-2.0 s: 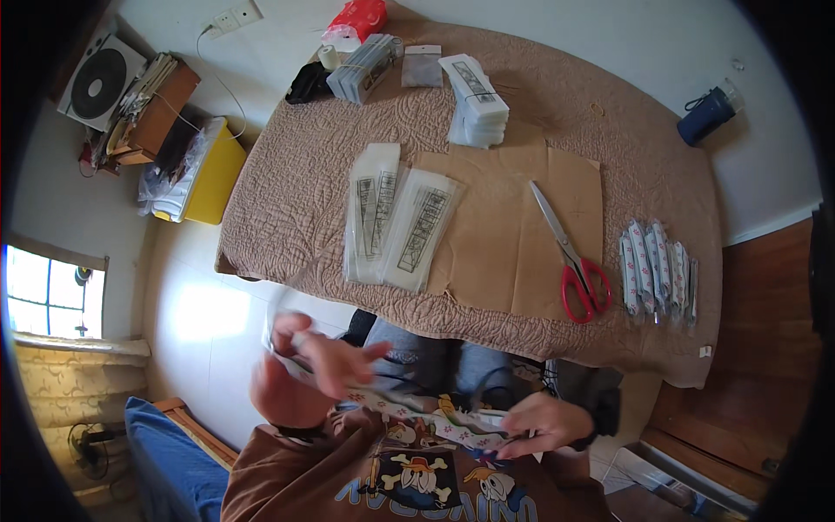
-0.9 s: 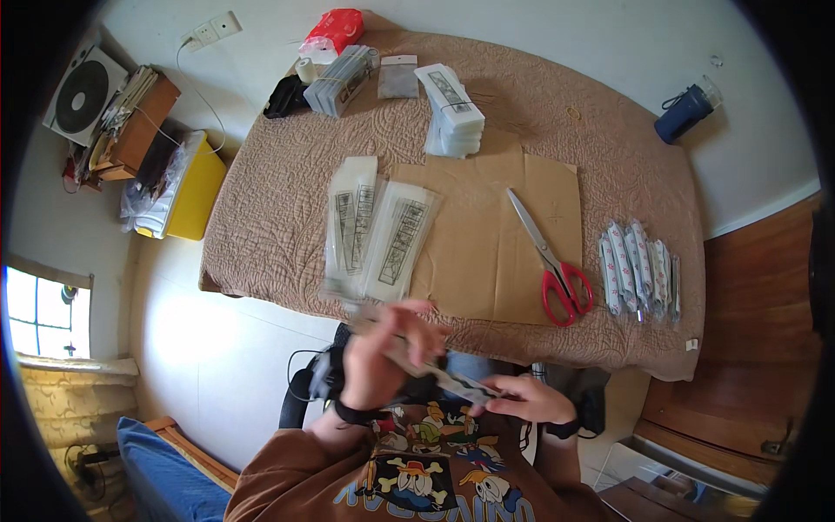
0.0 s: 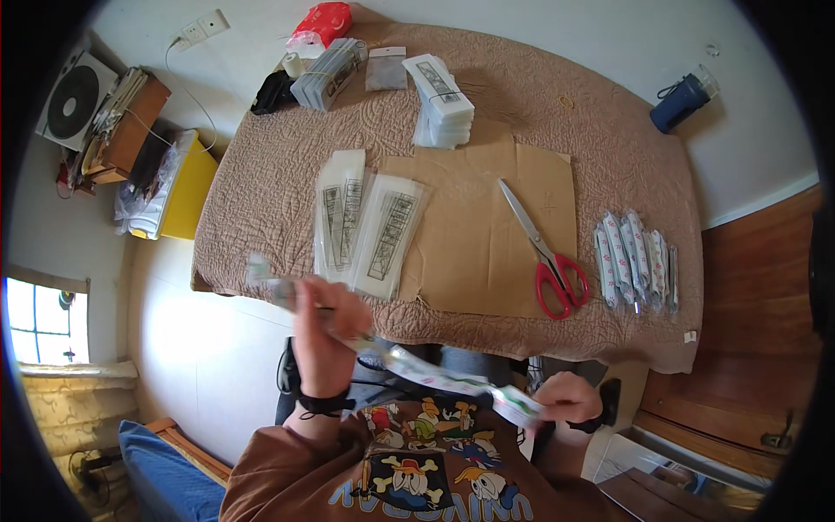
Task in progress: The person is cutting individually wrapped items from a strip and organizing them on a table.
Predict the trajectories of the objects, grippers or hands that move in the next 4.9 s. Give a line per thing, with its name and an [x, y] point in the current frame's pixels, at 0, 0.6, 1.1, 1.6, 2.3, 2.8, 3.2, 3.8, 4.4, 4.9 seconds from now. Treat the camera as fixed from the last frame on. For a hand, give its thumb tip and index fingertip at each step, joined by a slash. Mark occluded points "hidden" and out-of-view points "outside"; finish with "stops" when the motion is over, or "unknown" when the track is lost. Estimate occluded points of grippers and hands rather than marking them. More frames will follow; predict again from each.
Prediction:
red-handled scissors: [544, 253] [544, 253] [544, 253] [544, 253] [544, 253] [544, 253] [544, 253] [518, 325] [536, 285] [542, 247]
white ribbon with green and pink floral pattern: [391, 356] [378, 356] [427, 351] [385, 363] [359, 358] [264, 345] [325, 350] [365, 311] [417, 313] [434, 329]
left hand: [290, 287]/[324, 302] [323, 301]/[364, 333] [429, 345]/[448, 334] [268, 290]/[311, 291] [216, 277]/[224, 255] [128, 310]/[131, 295] [307, 332]/[333, 329] [369, 288]/[387, 290] [445, 312]/[450, 296] [455, 336]/[459, 307]
right hand: [525, 409]/[517, 409] [494, 411]/[481, 403] [456, 369]/[441, 374] [555, 419]/[534, 426] [533, 429]/[503, 398] [419, 373]/[405, 345] [429, 369]/[420, 350] [526, 376]/[515, 331] [544, 321]/[561, 286] [493, 348]/[504, 308]

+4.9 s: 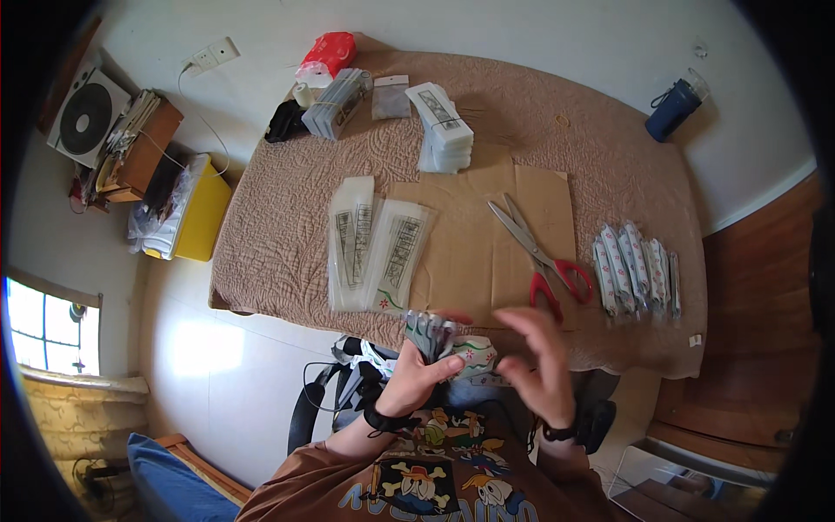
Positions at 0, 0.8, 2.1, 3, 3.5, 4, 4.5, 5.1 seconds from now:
red-handled scissors: [540, 260] [540, 260] [469, 413] [513, 270] stops
white ribbon with green and pink floral pattern: [441, 342] [358, 355] [379, 336] [428, 353] [463, 391] [451, 383] [439, 355] [501, 348]
left hand: [461, 348]/[464, 321] [339, 323]/[355, 345] [396, 316]/[411, 319] [454, 362]/[457, 380] [483, 419]/[474, 395] [470, 362]/[481, 372] [423, 331]/[438, 316] [384, 283]/[383, 257]
right hand: [497, 357]/[505, 319] [547, 341]/[547, 330] [465, 462]/[459, 405] [537, 297]/[542, 274] [479, 380]/[474, 374] [491, 379]/[492, 361] [463, 372]/[458, 348] [502, 364]/[494, 341]

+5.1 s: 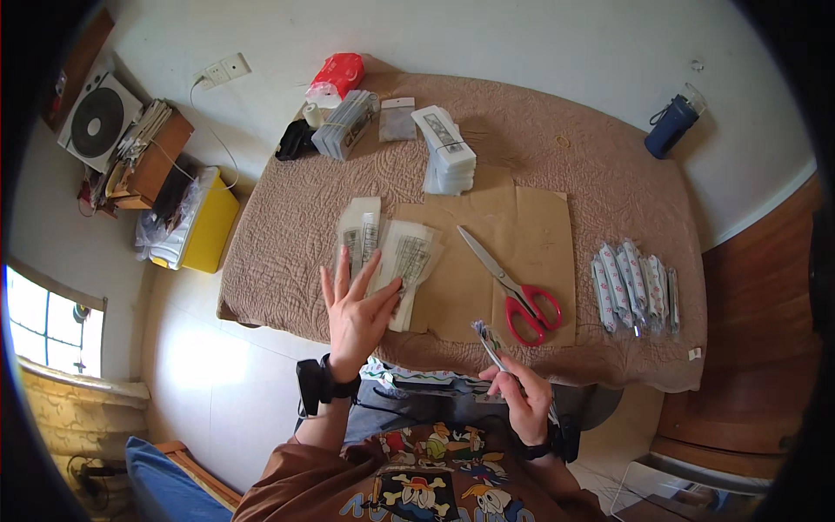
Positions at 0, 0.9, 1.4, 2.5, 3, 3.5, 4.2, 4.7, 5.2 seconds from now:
white ribbon with green and pink floral pattern: [502, 361] [524, 370] [505, 384] [488, 380] [481, 383] [488, 378] [472, 368] [454, 375] [455, 362]
clear printed plastic sleeve: [407, 270] [441, 341] [430, 333] [419, 333] [415, 337] [445, 344] [463, 362] [452, 374] [455, 362]
left hand: [390, 299]/[391, 273] [463, 371]/[471, 373] [437, 346]/[444, 343] [439, 340]/[459, 338] [439, 343]/[452, 333] [471, 366]/[484, 355] [482, 373]/[496, 355] [475, 369]/[498, 365] [452, 347]/[480, 344]
right hand: [503, 377]/[496, 355] [520, 383]/[520, 356] [503, 401]/[501, 378] [491, 402]/[487, 377] [488, 404]/[484, 377] [498, 395]/[480, 377] [502, 388]/[499, 373] [491, 391]/[487, 383] [508, 398]/[507, 386]

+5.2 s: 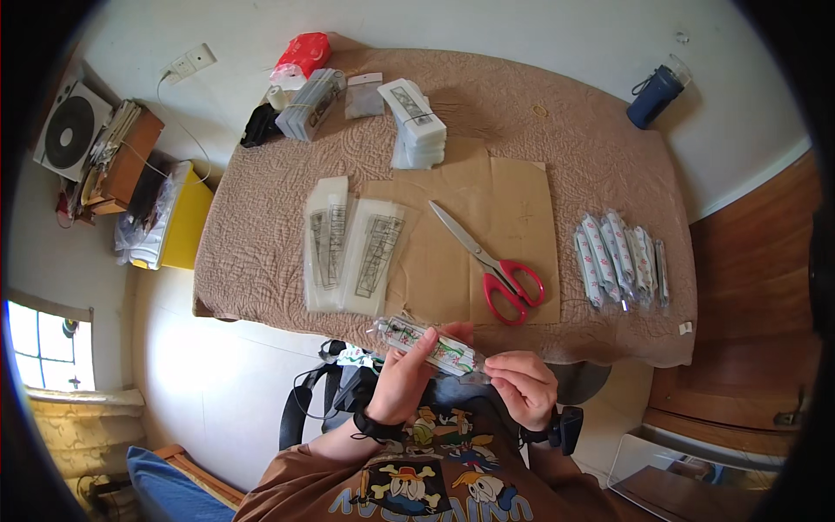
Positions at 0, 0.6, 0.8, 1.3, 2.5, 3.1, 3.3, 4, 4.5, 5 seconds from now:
white ribbon with green and pink floral pattern: [431, 347] [620, 271] hidden hidden hidden hidden hidden hidden hidden hidden
white ribbon with green and pink floral pattern: hidden [395, 364] [395, 364] [414, 400] [555, 355] [427, 361] [402, 393] [393, 381] [418, 367] [373, 364]
clear printed plastic sleeve: [431, 347] [620, 274] hidden hidden hidden hidden hidden hidden hidden hidden
left hand: [425, 332]/[456, 327] [418, 396]/[433, 395] [415, 409]/[425, 413] [435, 431]/[452, 398] [460, 450]/[484, 404] [346, 353]/[367, 308] [280, 363]/[323, 335] [273, 317]/[291, 295] [407, 345]/[435, 323] [256, 316]/[290, 289]
right hand: [489, 383]/[487, 371] [617, 357]/[615, 331] [467, 401]/[463, 374] [474, 416]/[469, 407] [639, 382]/[647, 300] [507, 378]/[510, 342] [518, 371]/[511, 348] [541, 411]/[536, 410] [451, 381]/[444, 383] [533, 386]/[525, 379]

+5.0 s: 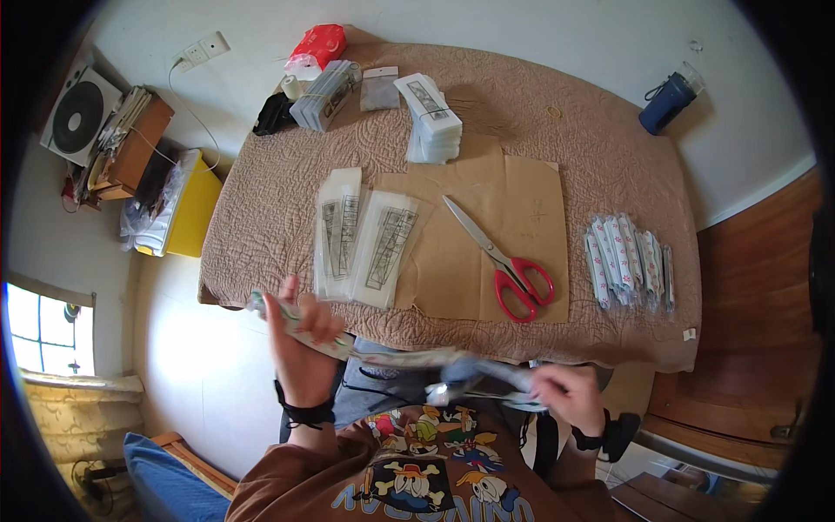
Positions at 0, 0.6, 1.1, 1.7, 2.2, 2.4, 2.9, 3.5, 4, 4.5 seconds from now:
white ribbon with green and pink floral pattern: [385, 356] [362, 352] [417, 349] [346, 355] [411, 361] [390, 363] [314, 396] [281, 366] [393, 327] [376, 330]
left hand: [267, 303]/[304, 277] [279, 299]/[307, 276] [405, 336]/[423, 307] [258, 289]/[277, 275] [422, 365]/[422, 311] [404, 359]/[418, 337] [121, 298]/[121, 289] [248, 336]/[277, 335] [407, 307]/[423, 307] [387, 309]/[402, 306]
right hand: [540, 385]/[533, 378] [482, 402]/[477, 385] [465, 375]/[445, 382] [494, 406]/[478, 391] [455, 374]/[445, 396] [440, 391]/[427, 392] [529, 409]/[530, 396] [371, 398]/[371, 384] [517, 290]/[526, 261] [516, 316]/[526, 282]

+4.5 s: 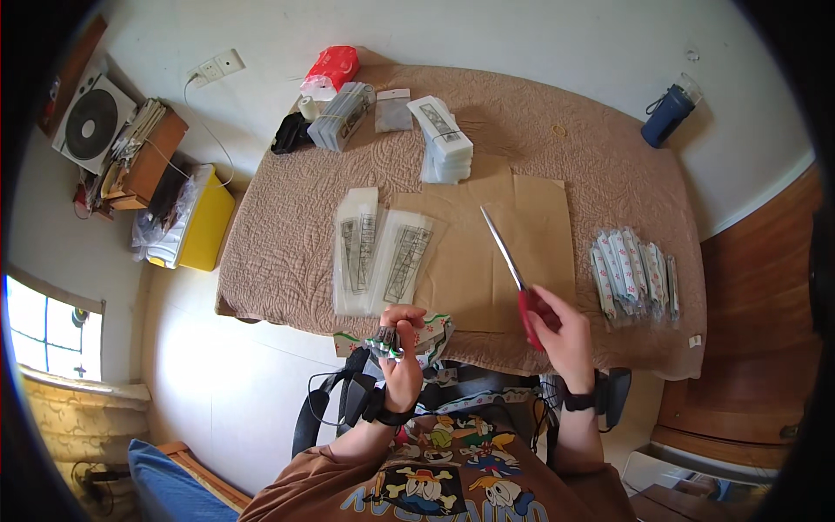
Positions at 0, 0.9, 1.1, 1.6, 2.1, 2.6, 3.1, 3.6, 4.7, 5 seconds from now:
red-handled scissors: [521, 287] [507, 355] [525, 292] [520, 284] stops
white ribbon with green and pink floral pattern: [394, 341] [405, 335] [431, 348] [466, 372] [484, 379] [474, 395] [448, 384] [430, 359] [451, 388] [505, 362]
clear printed plastic sleeve: [403, 264] [403, 264] [403, 264] [403, 264] [403, 264] [403, 264] [403, 264] [403, 264] [433, 397] [431, 350]
left hand: [405, 320]/[419, 317] [413, 322]/[429, 318] [447, 338]/[468, 343] [481, 383]/[492, 373] [488, 404]/[492, 399] [492, 418]/[490, 397] [452, 366]/[481, 366] [405, 340]/[421, 312] [476, 408]/[482, 386] [446, 348]/[450, 347]
right hand: [527, 327]/[536, 295] [501, 380]/[510, 352] [528, 330]/[542, 303] [466, 392]/[471, 352] [475, 393]/[481, 383] [494, 398]/[485, 387] [475, 387]/[476, 378] [452, 383]/[442, 367] [494, 394]/[481, 382] [510, 386]/[504, 372]

